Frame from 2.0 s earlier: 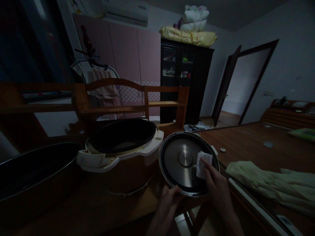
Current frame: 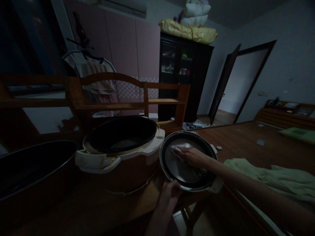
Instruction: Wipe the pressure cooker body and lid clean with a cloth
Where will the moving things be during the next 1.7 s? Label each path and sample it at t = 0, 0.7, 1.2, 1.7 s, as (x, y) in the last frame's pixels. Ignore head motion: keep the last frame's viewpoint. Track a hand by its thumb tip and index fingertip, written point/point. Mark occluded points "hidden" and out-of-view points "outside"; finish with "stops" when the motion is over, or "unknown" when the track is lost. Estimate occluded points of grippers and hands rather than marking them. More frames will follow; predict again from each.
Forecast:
white wiping cloth: (177, 151) (194, 152) stops
right hand: (184, 157)/(173, 151) (202, 163)/(189, 152) (202, 161)/(189, 150) (203, 162)/(190, 153)

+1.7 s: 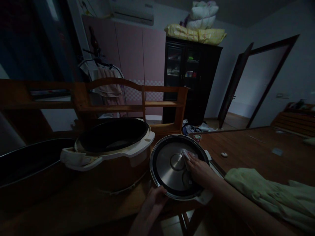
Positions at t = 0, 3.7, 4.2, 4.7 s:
white wiping cloth: (188, 155) (179, 174) (172, 175) (172, 175)
right hand: (195, 168)/(183, 157) (186, 185)/(169, 174) (180, 190)/(166, 179) (179, 191)/(165, 177)

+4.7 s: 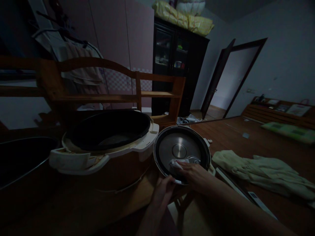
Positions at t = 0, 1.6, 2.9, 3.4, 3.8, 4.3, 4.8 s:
white wiping cloth: (178, 164) (177, 165) (178, 165) (173, 160) (179, 140) (189, 156) (183, 162)
right hand: (185, 178)/(171, 167) (187, 179)/(172, 166) (188, 178)/(172, 168) (179, 170)/(167, 161) (185, 147)/(175, 139) (192, 167)/(184, 158) (186, 174)/(179, 164)

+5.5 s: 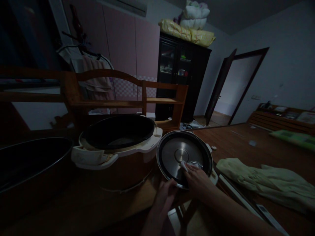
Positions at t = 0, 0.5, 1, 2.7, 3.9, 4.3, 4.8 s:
white wiping cloth: (185, 166) (185, 166) (185, 166) (187, 147) (181, 172) (192, 153) (176, 154)
right hand: (187, 180)/(181, 170) (187, 179)/(181, 169) (187, 179)/(181, 169) (191, 154)/(186, 149) (189, 180)/(182, 180) (196, 158)/(190, 153) (181, 164)/(170, 154)

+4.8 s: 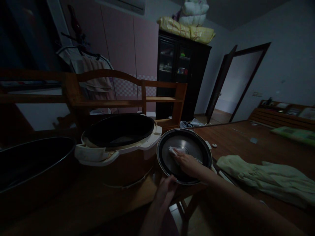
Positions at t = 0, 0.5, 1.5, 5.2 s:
white wiping cloth: (176, 151) (183, 161) (183, 158) (173, 165)
right hand: (181, 161)/(170, 152) (192, 169)/(176, 165) (191, 169)/(177, 161) (178, 177)/(170, 172)

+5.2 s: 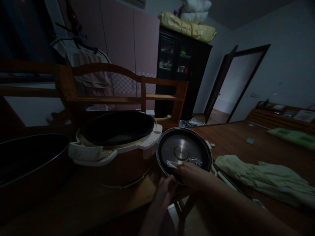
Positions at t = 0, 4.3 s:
white wiping cloth: (173, 165) (186, 144)
right hand: (177, 177)/(169, 172) (191, 152)/(186, 149)

